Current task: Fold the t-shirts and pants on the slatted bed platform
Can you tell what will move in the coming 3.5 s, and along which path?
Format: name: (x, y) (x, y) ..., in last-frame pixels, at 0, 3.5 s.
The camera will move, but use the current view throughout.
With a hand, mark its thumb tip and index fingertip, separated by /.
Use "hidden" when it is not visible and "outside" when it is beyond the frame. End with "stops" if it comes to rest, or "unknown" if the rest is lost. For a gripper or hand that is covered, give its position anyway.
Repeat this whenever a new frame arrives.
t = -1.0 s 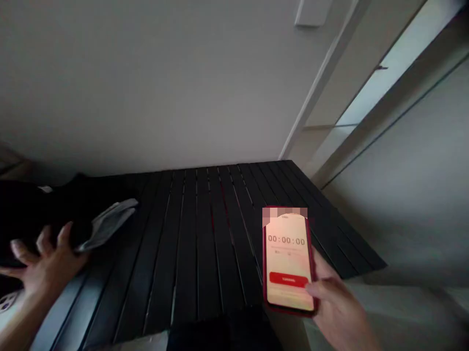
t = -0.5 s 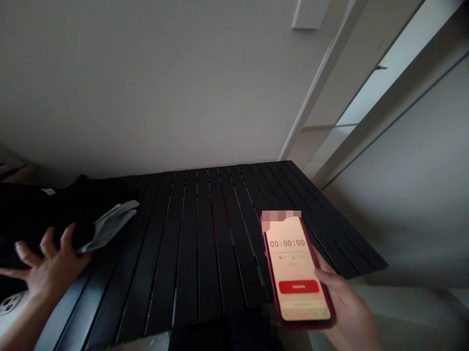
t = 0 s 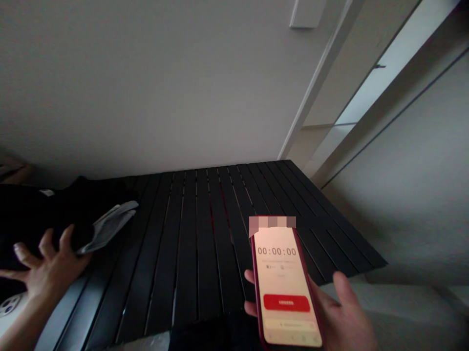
phone in red case: (283, 285) (328, 235)
black t-shirt with small logo: (48, 212) outside
left hand: (84, 248)/(71, 229) (65, 251)/(66, 250)

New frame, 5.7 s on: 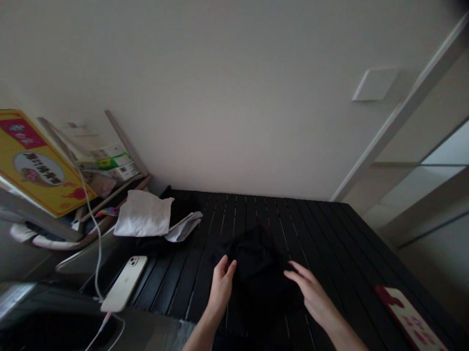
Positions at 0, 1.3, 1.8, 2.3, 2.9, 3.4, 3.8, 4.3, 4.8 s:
black t-shirt with small logo: (256, 275) (263, 228) (266, 234) (270, 236) (276, 247) (259, 266) (257, 265) (260, 259) (262, 265)
left hand: (236, 259)/(235, 259) (233, 247)/(229, 233) (223, 263)/(227, 252) (256, 260)/(255, 235) (245, 251)/(246, 237) (202, 249)/(209, 246) (223, 230)/(227, 224) (223, 213)/(221, 209) (229, 215)/(233, 207)
right hand: (287, 268)/(283, 261) (272, 259)/(255, 241) (303, 261)/(296, 254) (285, 286)/(277, 273) (350, 293)/(338, 283) (336, 299)/(330, 301) (285, 244)/(282, 235) (288, 252)/(291, 246) (299, 219)/(300, 211)

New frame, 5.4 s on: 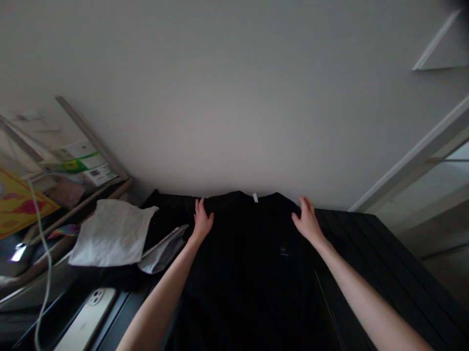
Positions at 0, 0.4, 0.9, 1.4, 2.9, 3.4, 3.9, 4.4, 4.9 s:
black t-shirt with small logo: (253, 268) (254, 281) (254, 281) (257, 293) (258, 295) (262, 301) (253, 285) stops
left hand: (210, 213)/(205, 200) (214, 261)/(216, 247) (188, 311)/(184, 289) outside/(161, 343) (186, 241)/(190, 230) (200, 240)/(204, 233) (222, 229)/(212, 218) (200, 222)/(199, 210) (207, 216)/(205, 215)
right hand: (294, 214)/(297, 199) (296, 287)/(279, 262) (340, 313)/(320, 279) outside unknown

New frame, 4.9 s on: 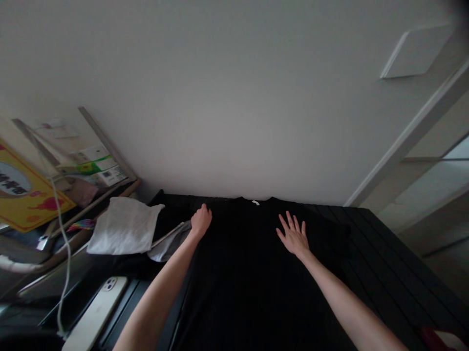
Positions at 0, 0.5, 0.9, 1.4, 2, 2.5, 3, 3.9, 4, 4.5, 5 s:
black t-shirt with small logo: (251, 273) (273, 271) (274, 271) (274, 271) (274, 271) (279, 289) (294, 315) (292, 290) (293, 291) (272, 290) (275, 298)
left hand: (210, 211)/(208, 210) (265, 205)/(262, 201) (250, 223)/(249, 211) (253, 216)/(253, 204) (250, 235)/(249, 222) (233, 322)/(237, 315) outside outside/(267, 329) outside/(266, 328) outside/(265, 327) outside/(266, 329)
right hand: (279, 229)/(281, 216) (282, 227)/(284, 215) (282, 229)/(280, 216) (281, 231)/(275, 219) (282, 230)/(282, 227) (280, 234)/(282, 230) (292, 252)/(296, 238) (327, 245)/(327, 237) (325, 243)/(324, 232) (264, 238)/(257, 218) (283, 263)/(279, 243)

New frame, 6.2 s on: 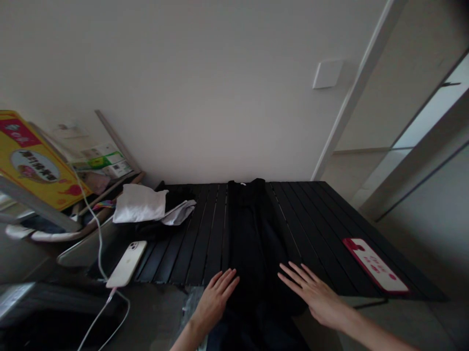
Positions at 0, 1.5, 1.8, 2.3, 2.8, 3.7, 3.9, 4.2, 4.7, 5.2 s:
black t-shirt with small logo: (255, 246) (255, 246) (257, 251) (256, 254) (255, 235) (256, 237) (257, 238) (275, 230) (315, 203) (319, 207)
left hand: (218, 295)/(240, 279) (218, 294)/(240, 278) (233, 308)/(257, 292) (242, 271)/(242, 271) (232, 201)/(225, 191) (229, 234)/(225, 221) (237, 234)/(232, 218) (261, 223)/(256, 206) (305, 204)/(291, 180) (254, 214)/(253, 201)
right hand: (313, 298)/(280, 275) (313, 293)/(279, 287) (292, 304)/(270, 299) (279, 265)/(274, 267) (262, 193)/(264, 183) (276, 223)/(277, 223) (276, 222)/(275, 221) (294, 209)/(292, 208) (330, 182)/(332, 175) (279, 216)/(279, 211)

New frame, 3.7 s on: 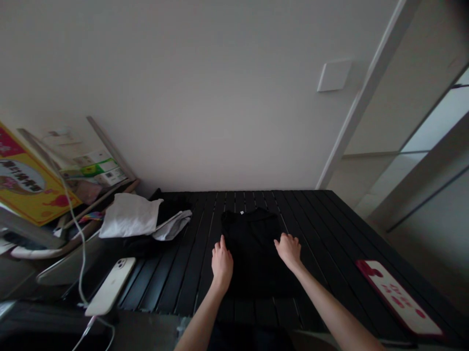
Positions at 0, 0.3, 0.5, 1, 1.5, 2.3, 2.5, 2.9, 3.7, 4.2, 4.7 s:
black t-shirt with small logo: (256, 253) (258, 255) (279, 247) (323, 217) (328, 222) stops
white garment: (130, 216) (130, 216) (130, 216) (130, 216) (130, 216) (133, 215) (133, 215) (133, 210) (149, 211) (157, 199) (268, 274)
plain black garment: (172, 207) (172, 207) (172, 207) (172, 207) (172, 207) (172, 207) (180, 209) (181, 216) (181, 234) stops
light gray garment: (173, 226) (173, 226) (173, 226) (173, 226) (173, 226) (173, 226) (180, 229) (182, 250) (174, 267) stops
left hand: (226, 252)/(222, 236) (235, 253)/(230, 233) (262, 243)/(257, 221) (312, 222)/(296, 192) (254, 229)/(254, 214) unknown
right hand: (280, 240)/(281, 239) (279, 239)/(277, 238) (299, 225)/(297, 224) (340, 196)/(343, 188) (282, 232)/(282, 225) (273, 238)/(276, 228) (273, 238)/(277, 228) (274, 238)/(277, 229) (274, 238)/(276, 228) (275, 240)/(277, 230) (270, 238)/(265, 237)

